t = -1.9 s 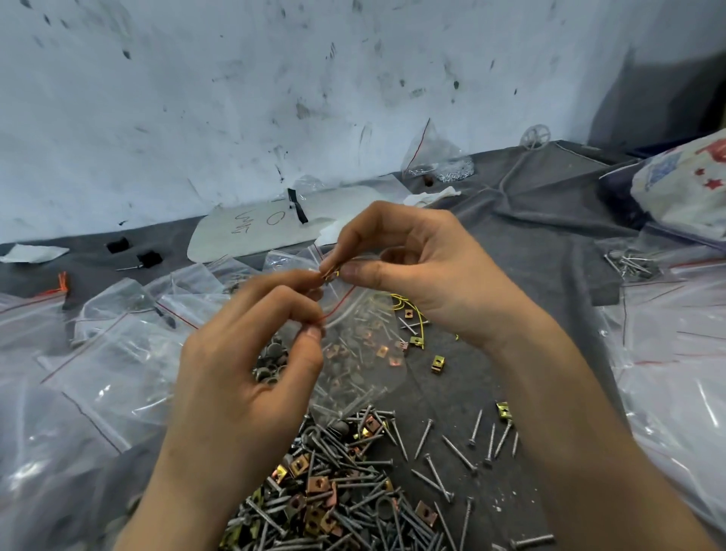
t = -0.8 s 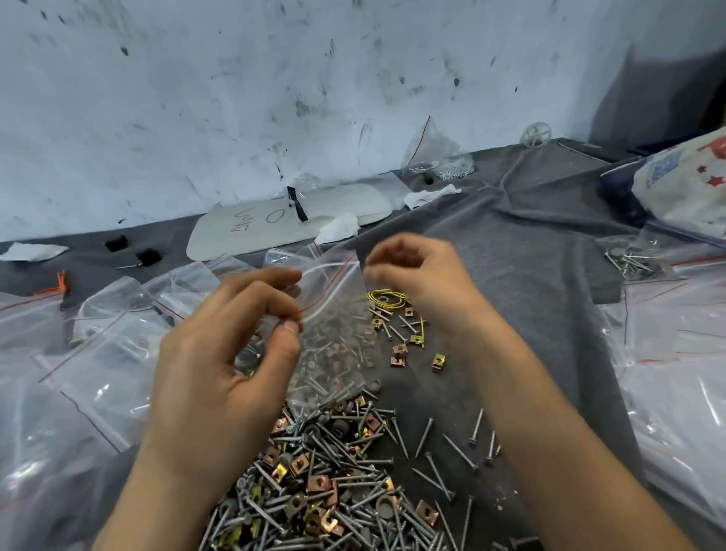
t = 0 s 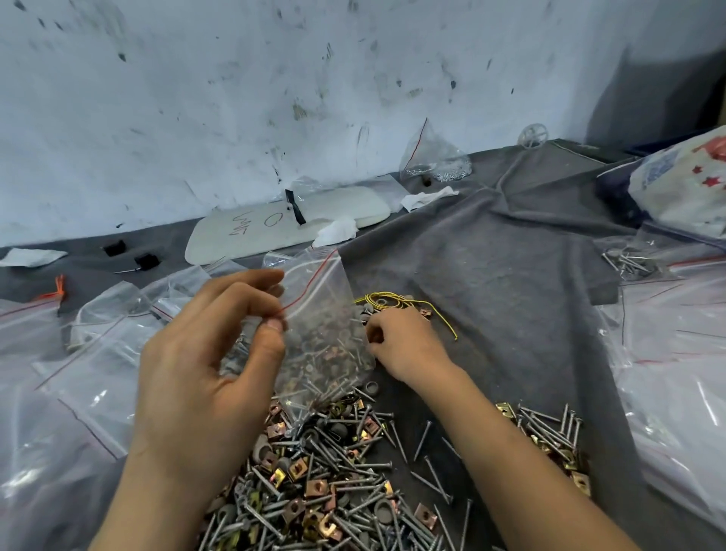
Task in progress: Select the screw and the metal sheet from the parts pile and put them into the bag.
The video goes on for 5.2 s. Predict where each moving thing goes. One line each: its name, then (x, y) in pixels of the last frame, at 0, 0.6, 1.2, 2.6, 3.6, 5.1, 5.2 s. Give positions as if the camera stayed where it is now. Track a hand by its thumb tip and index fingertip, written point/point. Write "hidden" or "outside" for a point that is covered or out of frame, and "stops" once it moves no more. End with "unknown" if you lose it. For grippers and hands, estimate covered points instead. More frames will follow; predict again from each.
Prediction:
clear zip bag with red seal line: (321, 327) (325, 332) (320, 331) (334, 364) (363, 366) (317, 361) (318, 370)
small copper metal clip: hidden hidden (327, 285) (308, 307) (306, 305) (264, 287) (262, 287)
left hand: (271, 321)/(286, 317) (278, 322)/(291, 317) (328, 312)/(322, 284) (297, 310)/(327, 311) (318, 310)/(323, 329) (250, 286)/(275, 296) (249, 289)/(275, 295)
right hand: (371, 338)/(363, 336) (362, 336)/(361, 326) (336, 286)/(323, 277) (304, 326)/(286, 312) (301, 329)/(291, 311) (311, 293)/(319, 297) (305, 298)/(310, 300)

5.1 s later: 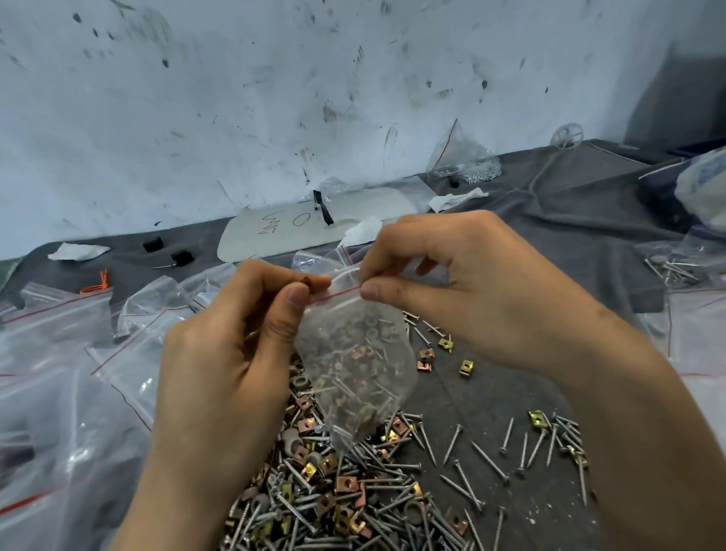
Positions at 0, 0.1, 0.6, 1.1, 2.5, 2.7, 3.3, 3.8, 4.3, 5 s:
clear zip bag with red seal line: (357, 358) (359, 367) (351, 340) (337, 323) (332, 318) (328, 321) (342, 339) (335, 326) (334, 326) (349, 327)
small copper metal clip: (424, 366) (424, 366) (424, 366) hidden hidden hidden (401, 246) hidden hidden hidden
round grey cap: (401, 393) (401, 393) (401, 393) (401, 393) (401, 393) (401, 393) (401, 393) (401, 393) (397, 363) hidden
left hand: (297, 282)/(317, 292) (296, 284)/(319, 292) (317, 303)/(329, 317) (309, 301)/(311, 313) (282, 292)/(291, 289) (279, 290)/(288, 287) (318, 308)/(326, 303) (293, 296)/(299, 292) (299, 302)/(314, 294) (314, 300)/(331, 290)
right hand: (352, 291)/(360, 295) (346, 295)/(351, 297) (388, 237)/(380, 234) (399, 368)/(388, 360) (422, 350)/(415, 335) (427, 348)/(417, 335) (394, 237)/(403, 229) (403, 303)/(383, 303) (397, 361)/(395, 351) (398, 306)/(388, 307)

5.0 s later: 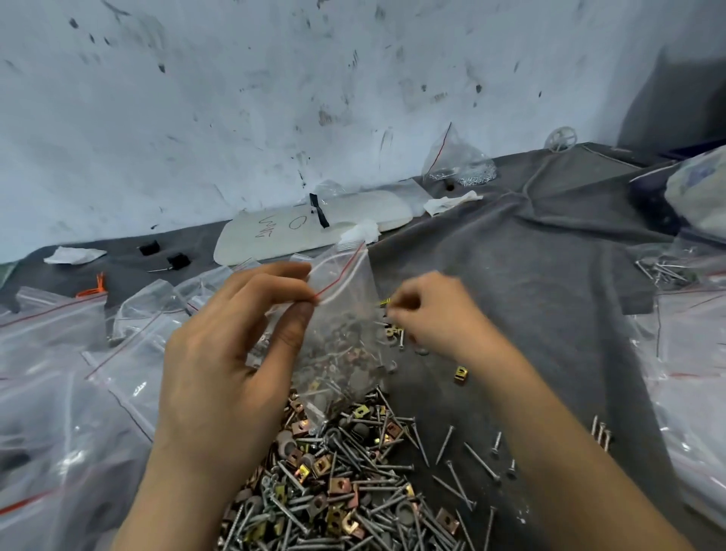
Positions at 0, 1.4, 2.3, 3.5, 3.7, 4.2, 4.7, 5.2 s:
clear zip bag with red seal line: (338, 329) (344, 339) (355, 358) (331, 342) (335, 343) (345, 341) (334, 338) (347, 347)
left hand: (304, 303)/(321, 293) (314, 309)/(325, 300) (336, 320)/(347, 310) (288, 309)/(300, 301) (298, 308)/(313, 305) (311, 309)/(329, 306) (301, 307)/(318, 305) (318, 310)/(333, 311)
right hand: (391, 308)/(381, 310) (376, 240)/(364, 241) (332, 270)/(325, 261) (366, 338)/(371, 345) (368, 264)/(362, 276) (374, 263)/(359, 263) (365, 364)/(355, 364) (352, 254)/(355, 247)

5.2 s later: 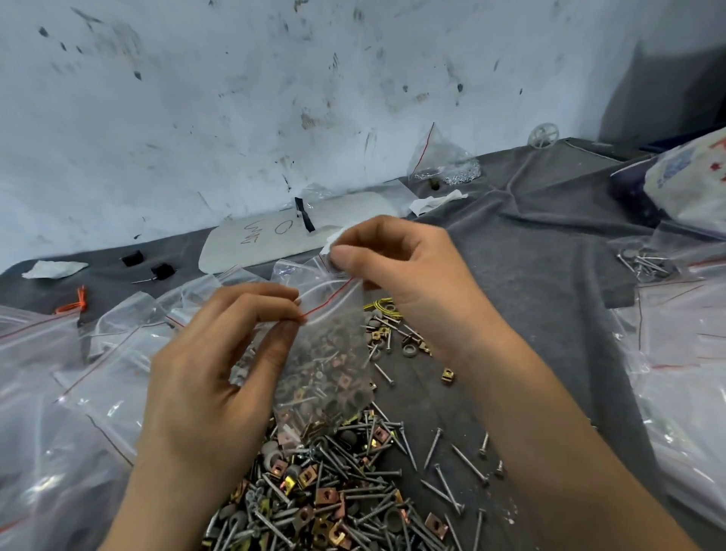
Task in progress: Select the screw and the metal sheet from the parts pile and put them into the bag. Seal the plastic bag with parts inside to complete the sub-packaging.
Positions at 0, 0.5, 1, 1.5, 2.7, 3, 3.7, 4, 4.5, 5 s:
clear zip bag with red seal line: (323, 358) (319, 358) (318, 358) (317, 361) (348, 378) (354, 384) (345, 388) (334, 381) (334, 388) (335, 393)
round grey cap: (410, 349) (410, 349) (391, 307) (372, 267) hidden hidden hidden hidden hidden hidden
left hand: (292, 322)/(308, 322) (285, 322)/(298, 316) (285, 324)/(300, 319) (287, 323)/(303, 318) (314, 335)/(312, 295) (318, 338)/(328, 342) (319, 328)/(325, 329) (307, 322)/(309, 335) (306, 338)/(311, 337) (315, 342)/(311, 369)
right hand: (328, 261)/(330, 254) (397, 286)/(399, 289) (402, 349)/(400, 337) (373, 269)/(378, 261) (332, 337)/(333, 331) (330, 343)/(333, 338) (314, 343)/(330, 344) (316, 338)/(337, 341) (323, 337)/(370, 336) (327, 300)/(378, 321)

